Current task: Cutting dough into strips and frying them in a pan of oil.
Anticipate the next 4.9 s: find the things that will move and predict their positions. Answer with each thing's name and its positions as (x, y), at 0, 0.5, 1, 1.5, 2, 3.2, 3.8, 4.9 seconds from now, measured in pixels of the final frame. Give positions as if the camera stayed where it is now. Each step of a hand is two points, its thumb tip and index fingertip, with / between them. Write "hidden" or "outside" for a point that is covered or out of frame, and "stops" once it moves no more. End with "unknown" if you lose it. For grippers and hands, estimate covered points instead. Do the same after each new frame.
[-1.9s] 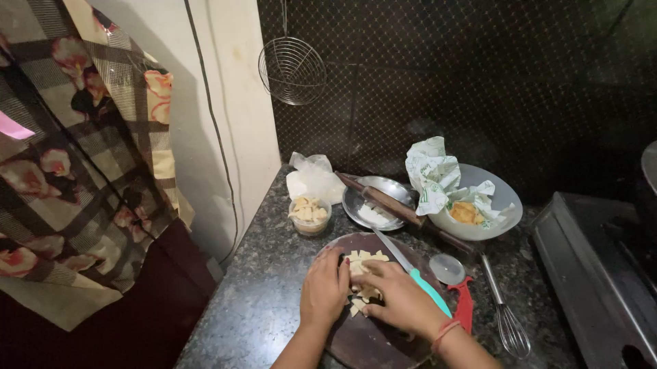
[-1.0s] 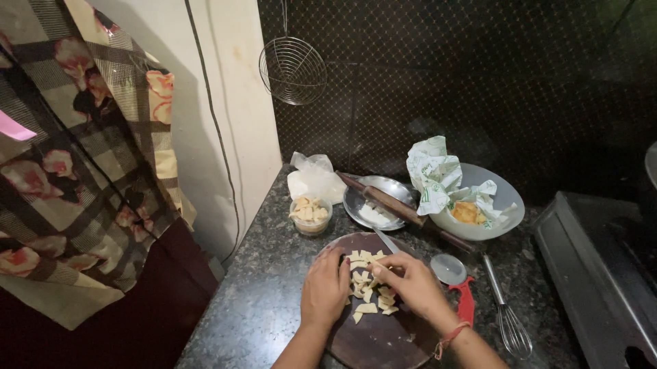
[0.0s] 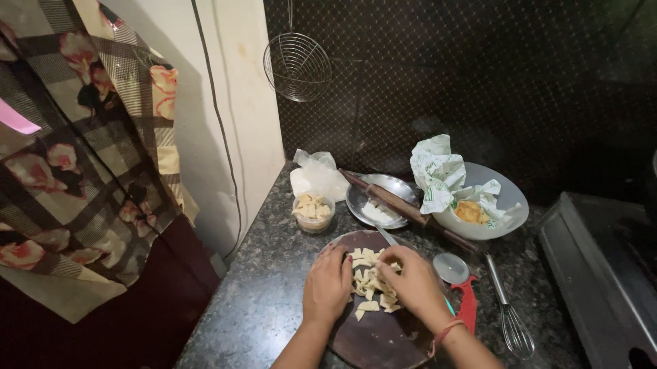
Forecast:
right hand: (381, 264)/(385, 261) (380, 281)/(381, 262) (384, 286)/(389, 278) (391, 279)/(393, 272) (389, 280)/(390, 276) (384, 283)/(388, 278) (384, 283)/(387, 278) (376, 289)/(385, 278)

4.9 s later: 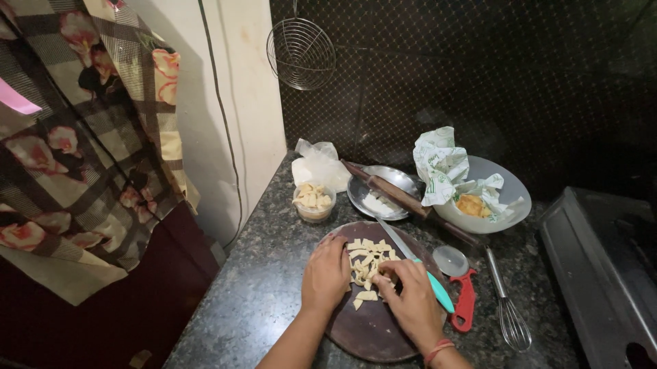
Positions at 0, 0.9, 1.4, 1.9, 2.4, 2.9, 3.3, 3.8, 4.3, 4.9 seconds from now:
right hand: (375, 280)/(384, 269) (373, 287)/(378, 276) (384, 277)/(387, 268) (390, 273)/(391, 268) (383, 276)/(385, 268) (380, 281)/(384, 274) (384, 281)/(382, 275) (378, 280)/(375, 270) (391, 267)/(384, 265) (385, 272)/(384, 267)

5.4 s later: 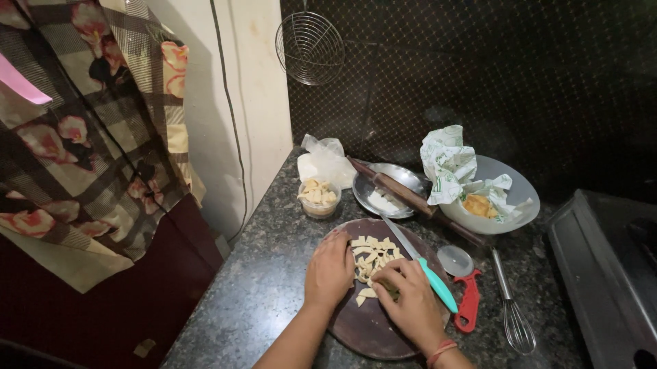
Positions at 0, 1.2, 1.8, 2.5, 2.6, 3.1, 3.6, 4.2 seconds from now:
right hand: (375, 287)/(377, 280) (390, 271)/(389, 266) (389, 271)/(388, 264) (387, 272)/(392, 265) (389, 272)/(392, 266) (391, 271)/(393, 265) (386, 277)/(387, 269) (384, 274)/(388, 270)

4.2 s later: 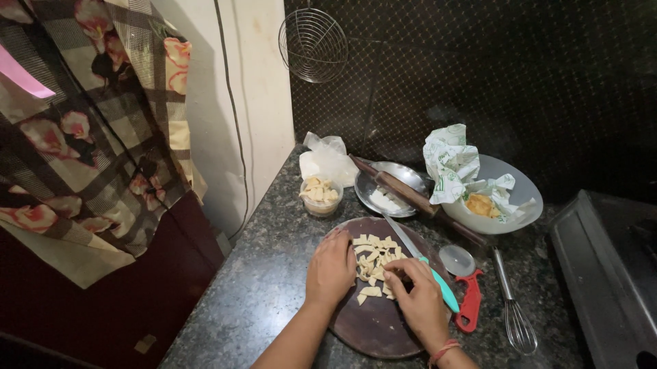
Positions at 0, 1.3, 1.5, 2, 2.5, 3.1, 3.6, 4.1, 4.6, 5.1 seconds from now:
bunch of cut dough pieces: (374, 265) (374, 265) (374, 265) (374, 265) (374, 265) (382, 266) (382, 262) (370, 261) (361, 263) (357, 271)
left hand: (350, 247)/(347, 235) (351, 246)/(348, 235) (350, 247)/(348, 235) (340, 231)/(331, 220) (329, 209)/(321, 209) (366, 255)/(361, 239) (372, 263)/(365, 244) (348, 244)/(346, 233) (317, 239)/(328, 233) (314, 237)/(329, 232)
right hand: (386, 274)/(390, 270) (399, 281)/(396, 267) (400, 282)/(398, 266) (398, 283)/(397, 268) (399, 271)/(403, 255) (393, 271)/(395, 256) (394, 274)/(396, 261) (363, 280)/(390, 241) (361, 280)/(375, 242) (364, 287)/(359, 260)

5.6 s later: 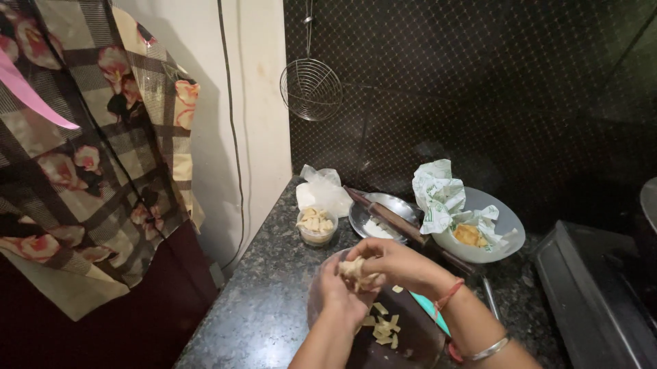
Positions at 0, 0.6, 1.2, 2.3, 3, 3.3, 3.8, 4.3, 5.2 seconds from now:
bunch of cut dough pieces: (356, 273) (344, 273) (330, 273) (453, 250) outside outside outside outside outside
left hand: (335, 259)/(357, 255) (320, 258)/(347, 248) (302, 257)/(327, 245) (444, 228)/(452, 214) outside outside outside outside outside
right hand: (363, 271)/(350, 261) (369, 334)/(373, 286) (356, 314)/(358, 293) (449, 239)/(429, 224) outside outside outside outside outside

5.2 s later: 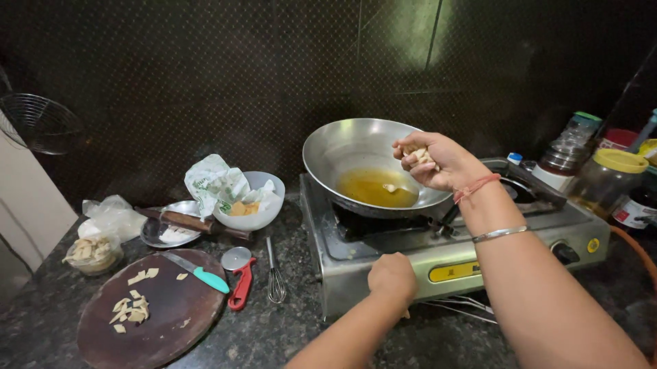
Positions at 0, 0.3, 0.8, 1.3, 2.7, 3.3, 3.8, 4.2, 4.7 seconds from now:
bunch of cut dough pieces: (420, 157) (417, 155) (412, 152) (388, 167) (384, 197) (385, 197) (386, 202) stops
left hand: (403, 276)/(401, 274) (407, 270)/(408, 270) (394, 139)/(385, 158) (372, 161)/(362, 159) (368, 150)/(361, 151) (364, 151)/(355, 153) (359, 151)/(353, 151) (344, 145)/(342, 149) (228, 161)/(230, 161)
right hand: (404, 141)/(400, 145) (401, 140)/(398, 145) (399, 139)/(400, 148) (377, 167)/(371, 172) (387, 181)/(380, 184) (378, 172)/(389, 175) (381, 167)/(381, 169) (381, 157)/(370, 160) (256, 170)/(256, 150)

